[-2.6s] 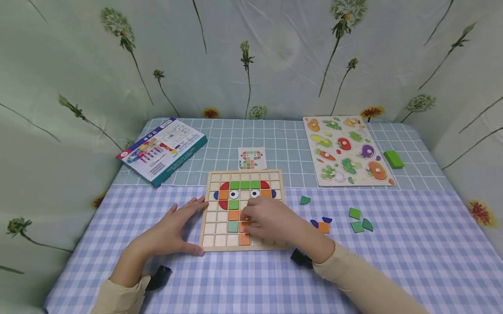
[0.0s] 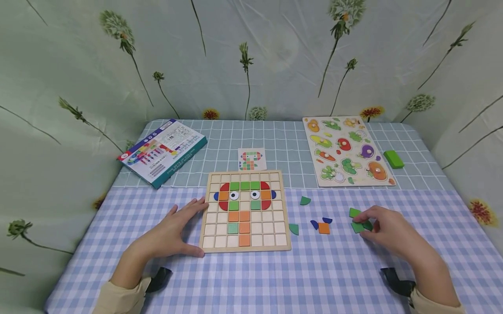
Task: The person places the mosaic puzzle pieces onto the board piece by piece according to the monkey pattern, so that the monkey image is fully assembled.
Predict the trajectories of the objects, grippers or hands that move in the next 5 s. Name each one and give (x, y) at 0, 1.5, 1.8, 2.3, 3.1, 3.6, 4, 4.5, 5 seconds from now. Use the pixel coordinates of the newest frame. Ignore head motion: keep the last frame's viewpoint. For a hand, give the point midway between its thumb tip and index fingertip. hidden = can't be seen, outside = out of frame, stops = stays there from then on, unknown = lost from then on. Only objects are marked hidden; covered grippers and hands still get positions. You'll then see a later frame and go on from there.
teal green square tile: (358, 227) (343, 224) (320, 222) (265, 228) (233, 239) stops
right hand: (357, 231) (340, 231) (317, 228) (263, 232) (230, 245) (228, 246) (228, 247) (238, 242) (282, 224)

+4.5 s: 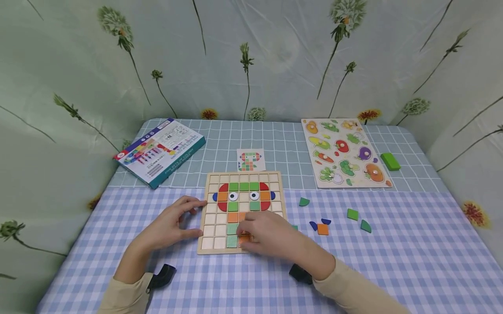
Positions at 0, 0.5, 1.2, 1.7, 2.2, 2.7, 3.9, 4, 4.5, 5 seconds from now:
bright green square tile: (353, 214) (353, 214) (353, 213) (353, 213) (351, 214) (312, 204) (227, 223) (225, 225) (222, 228) (220, 230)
right hand: (238, 243) (282, 226) (322, 218) (344, 215) (348, 219) (309, 209) (222, 228) (220, 229) (216, 233) (215, 237)

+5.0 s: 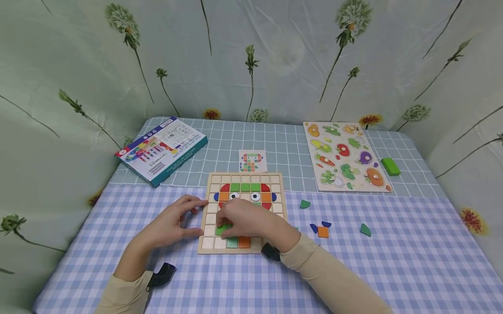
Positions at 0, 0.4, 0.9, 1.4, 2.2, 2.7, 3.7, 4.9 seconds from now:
orange square tile: (323, 232) (323, 232) (323, 232) (323, 232) (323, 232) (323, 232) (294, 224) (226, 233)
right hand: (216, 236) (217, 237) (249, 230) (308, 231) (322, 238) (323, 238) (294, 229) (224, 236)

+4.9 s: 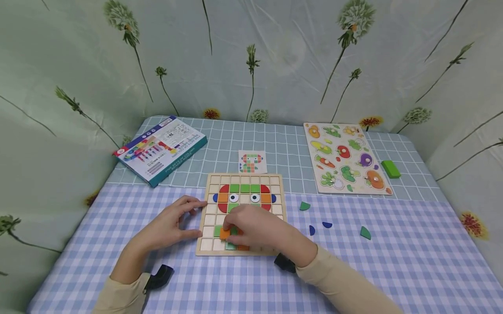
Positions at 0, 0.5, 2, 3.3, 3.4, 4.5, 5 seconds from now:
orange square tile: (225, 235) (220, 243) stops
right hand: (223, 238) (216, 248) (257, 226) (302, 208) (303, 208) (306, 207) (299, 207)

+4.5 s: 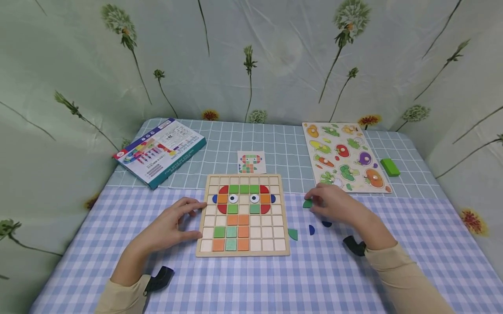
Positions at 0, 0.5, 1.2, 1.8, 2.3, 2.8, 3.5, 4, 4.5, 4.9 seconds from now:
green quarter-circle tile: (307, 204) (299, 204) (239, 216) (221, 221) stops
green quarter-circle tile: (293, 234) (293, 234) (293, 234) (293, 234) (293, 234) (293, 234) (293, 234) (293, 234) (293, 232) (297, 224)
right hand: (306, 207) (299, 206) (238, 219) (219, 223) (218, 226) (219, 227) (286, 213) (306, 227) (292, 237) (297, 228)

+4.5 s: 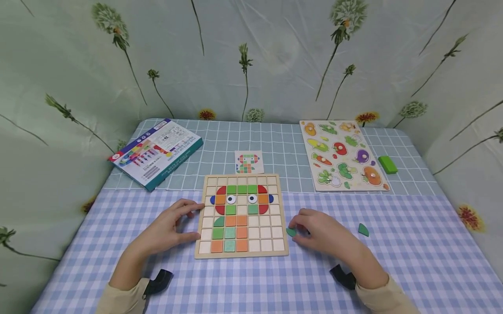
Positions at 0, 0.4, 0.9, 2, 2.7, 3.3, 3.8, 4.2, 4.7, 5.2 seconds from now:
green quarter-circle tile: (292, 232) (296, 224) (298, 219) (296, 218) (267, 224) (255, 231) stops
right hand: (290, 237) (295, 228) (293, 223) (295, 223) (267, 227) (251, 234) (251, 235) (248, 236) (300, 222) (360, 231)

